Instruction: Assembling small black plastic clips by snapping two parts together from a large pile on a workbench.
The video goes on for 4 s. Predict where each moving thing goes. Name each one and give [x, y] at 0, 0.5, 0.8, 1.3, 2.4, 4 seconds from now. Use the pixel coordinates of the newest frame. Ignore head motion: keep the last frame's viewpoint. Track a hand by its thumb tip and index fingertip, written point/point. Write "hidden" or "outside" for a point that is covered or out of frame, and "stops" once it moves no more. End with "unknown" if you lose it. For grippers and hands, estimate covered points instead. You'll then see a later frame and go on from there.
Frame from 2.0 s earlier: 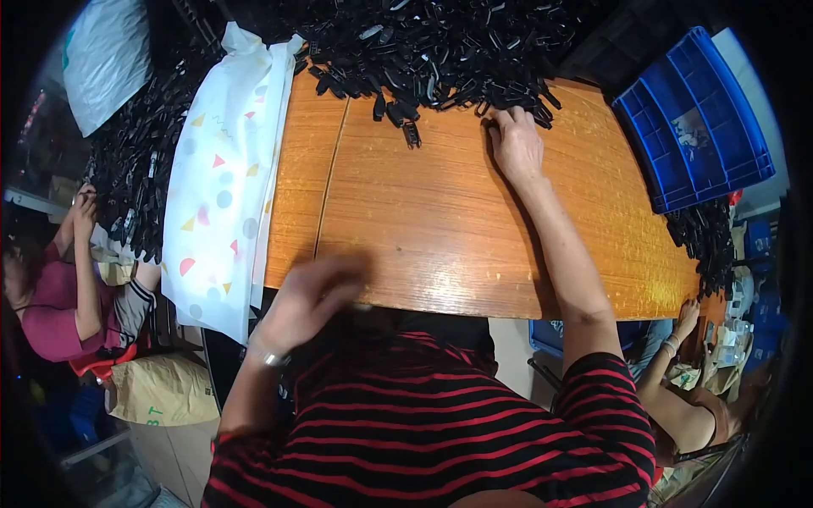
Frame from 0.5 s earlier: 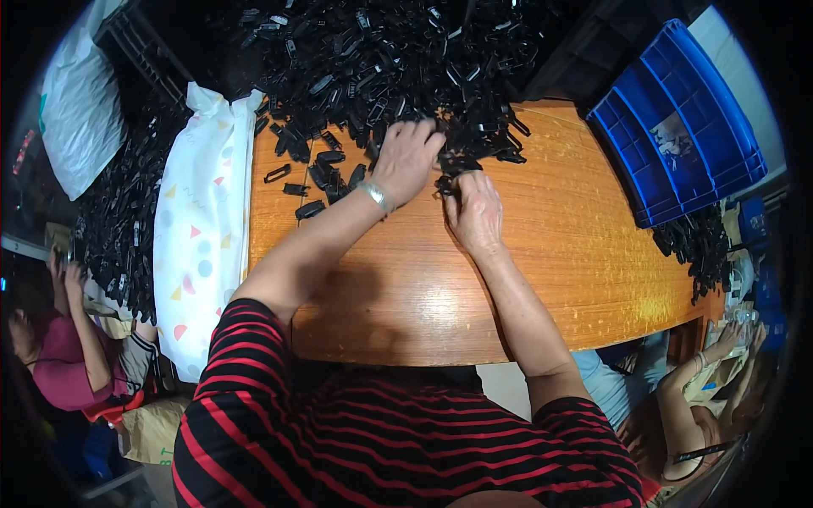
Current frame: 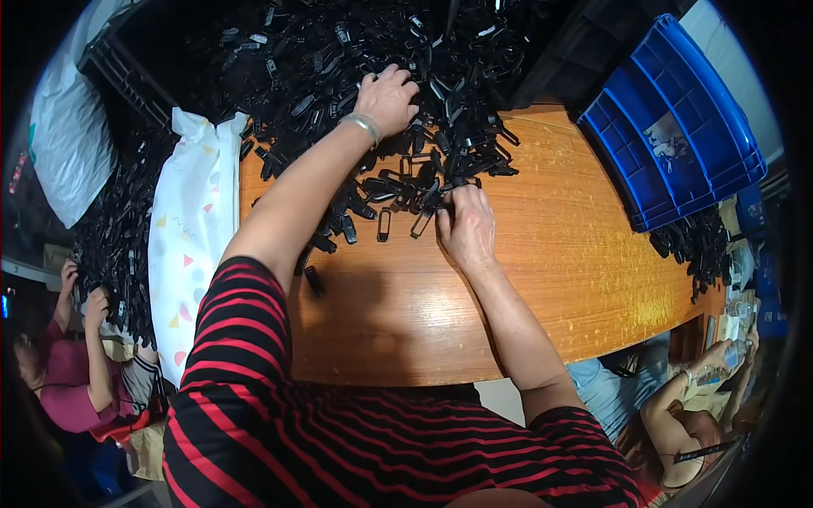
pile of black plastic clip parts: [381, 95] [374, 101] [371, 108] [385, 112] [386, 124] [365, 220]
left hand: [414, 98]/[412, 82] [407, 163]/[398, 143] [404, 142]/[384, 138] [454, 101]/[444, 78] [414, 116]/[411, 104] [427, 237]/[433, 217]

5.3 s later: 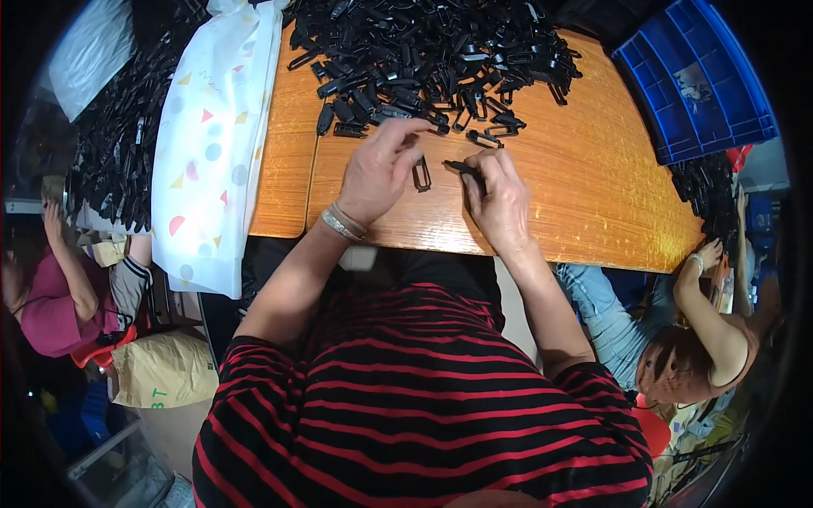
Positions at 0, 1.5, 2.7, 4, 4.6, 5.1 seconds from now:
black plastic clip loop: [462, 169] [448, 134] [428, 156] hidden hidden hidden
black plastic clip body: hidden [343, 141] [343, 141] [341, 145] [366, 149] [381, 152]
black plastic clip loop: [420, 174] [420, 174] [420, 174] [409, 179] [424, 161] [407, 164]
left hand: [418, 152]/[425, 132] [427, 152]/[426, 138] [411, 162]/[418, 141] [343, 142]/[327, 150] [376, 156]/[367, 138] [388, 161]/[397, 148]
right hand: [470, 171]/[475, 160] [455, 144]/[452, 126] [422, 168]/[431, 150] [429, 182]/[419, 165] [434, 151]/[446, 157] [412, 169]/[414, 155]

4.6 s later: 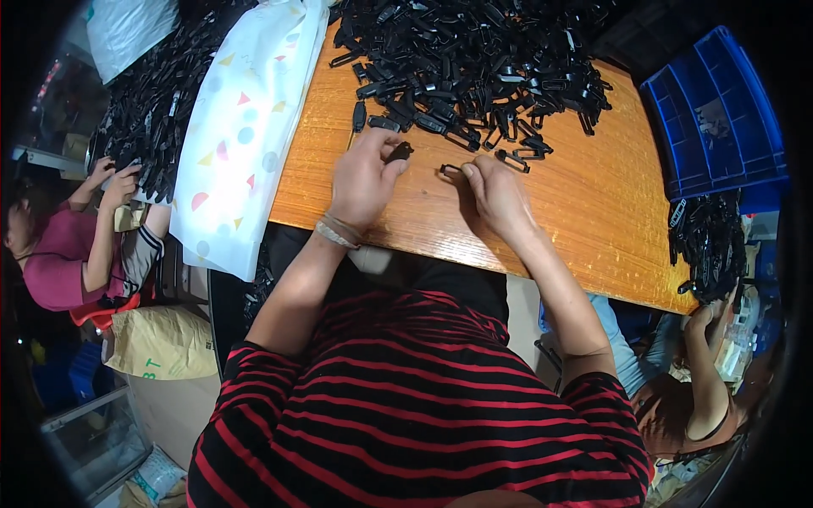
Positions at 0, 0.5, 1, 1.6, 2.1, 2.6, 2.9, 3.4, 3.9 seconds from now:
black plastic clip body: [399, 154] [414, 158] [415, 158] [421, 168] [419, 199] hidden hidden hidden hidden
black plastic clip body: [384, 123] [384, 123] [384, 123] [384, 123] [384, 123] [388, 125] [390, 133] [407, 151] [408, 159]
black plastic clip loop: hidden hidden hidden hidden [464, 138] [461, 137] [455, 169] [453, 172] [434, 159]
left hand: [407, 161]/[401, 143] [419, 168]/[429, 157] [418, 166]/[424, 149] [426, 178]/[433, 154] [413, 174]/[428, 195] [388, 128]/[384, 116] [389, 139]/[380, 131] [405, 153]/[409, 146] [416, 162]/[418, 142]
right hand: [464, 165]/[474, 172] [441, 179]/[445, 166] [460, 177]/[464, 160] [438, 189]/[443, 170] [401, 215]/[420, 191] [463, 151]/[469, 136] [463, 169]/[468, 163] [460, 181]/[464, 166] [437, 173]/[443, 158]

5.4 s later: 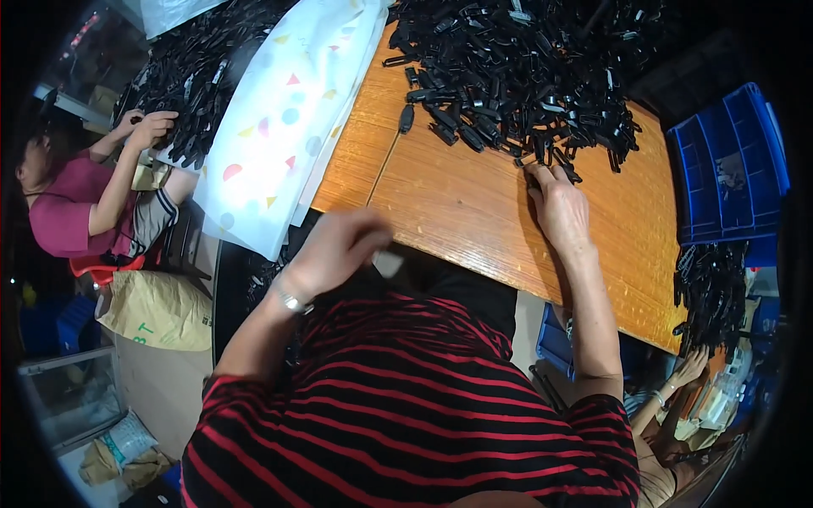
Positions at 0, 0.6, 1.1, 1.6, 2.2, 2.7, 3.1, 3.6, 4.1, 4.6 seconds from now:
black plastic clip body: [406, 118] [409, 124] [439, 154] [447, 157] [447, 202] hidden hidden hidden hidden hidden
black plastic clip loop: [527, 163] [492, 195] [461, 155] [462, 166] hidden hidden hidden hidden hidden hidden
black plastic clip body: hidden hidden hidden [441, 131] [441, 131] [443, 134] [437, 141] [442, 161] stops
black plastic clip loop: hidden hidden hidden hidden [528, 157] [523, 155] [528, 168] [478, 167] [471, 166] [467, 163]
left hand: [374, 230]/[367, 224] [406, 129]/[396, 116] [439, 163]/[444, 147] [446, 169]/[452, 146] [444, 176]/[450, 200] [439, 136]/[444, 126] [434, 146]/[429, 136] [454, 167]/[449, 148] [448, 174]/[449, 169] [446, 169]/[449, 150]
right hand: [535, 190]/[535, 168] [495, 205]/[503, 191] [459, 168]/[463, 149] [455, 178]/[463, 159] [422, 209]/[440, 177] [530, 162]/[523, 149] [524, 173]/[522, 154] [463, 169]/[474, 152] [464, 178]/[474, 166] [467, 177]/[472, 162]

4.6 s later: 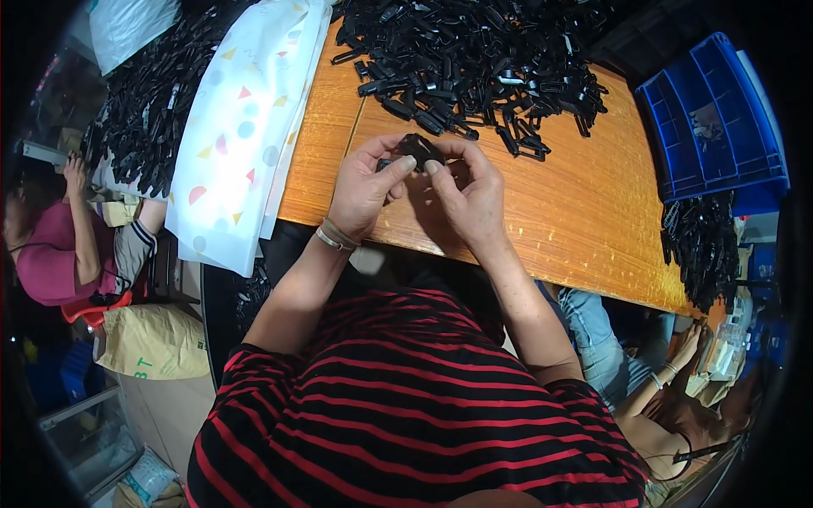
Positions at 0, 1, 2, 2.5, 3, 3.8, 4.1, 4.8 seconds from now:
black plastic clip body: [404, 151] [381, 209] hidden hidden hidden hidden hidden hidden
black plastic clip body: hidden [431, 122] [440, 117] [416, 136] [421, 144] [385, 173] hidden hidden
black plastic clip loop: hidden hidden [470, 160] [477, 175] [442, 152] hidden hidden hidden
black plastic clip body: hidden hidden hidden [391, 106] [391, 106] [391, 106] [394, 108] [390, 146]
left hand: [410, 159]/[411, 139] [369, 182]/[387, 197] [438, 132]/[426, 118] [414, 146]/[411, 129] [419, 154]/[422, 141] [385, 141]/[396, 162] [393, 114]/[392, 103] [383, 144]/[390, 134]
right hand: [432, 163]/[436, 148] [370, 220]/[377, 187] [475, 166]/[475, 153] [478, 180]/[484, 166] [437, 162]/[443, 144] [397, 188]/[408, 164] [445, 131]/[453, 119] [449, 137]/[452, 124]

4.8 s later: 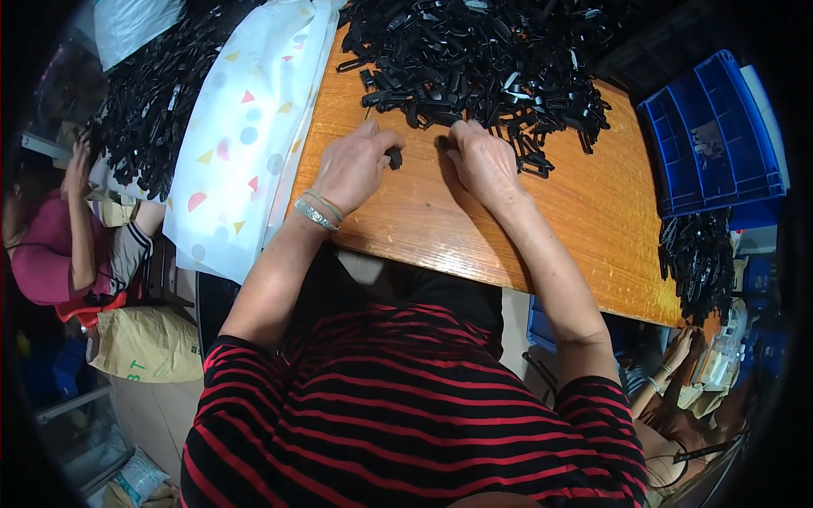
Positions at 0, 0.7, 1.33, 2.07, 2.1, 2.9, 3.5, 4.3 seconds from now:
black plastic clip body: [394, 157] [397, 154] [411, 161] [405, 183] [404, 184] hidden hidden hidden
black plastic clip loop: [448, 144] [466, 188] [461, 171] [429, 190] [428, 191] hidden hidden hidden
black plastic clip body: hidden hidden hidden hidden hidden hidden [385, 98] [380, 166]
black plastic clip loop: hidden hidden hidden hidden hidden hidden [440, 142] [428, 180]
left hand: [386, 154]/[394, 145] [398, 147]/[381, 145] [420, 172]/[421, 149] [418, 180]/[428, 167] [416, 180]/[427, 169] [276, 302]/[271, 283] [376, 107]/[378, 88] [383, 174]/[386, 154]
right hand: [452, 150]/[457, 136] [460, 194]/[468, 173] [462, 179]/[473, 170] [422, 194]/[439, 177] [420, 197]/[439, 177] [395, 136]/[408, 119] [452, 155]/[454, 139] [442, 177]/[446, 185]

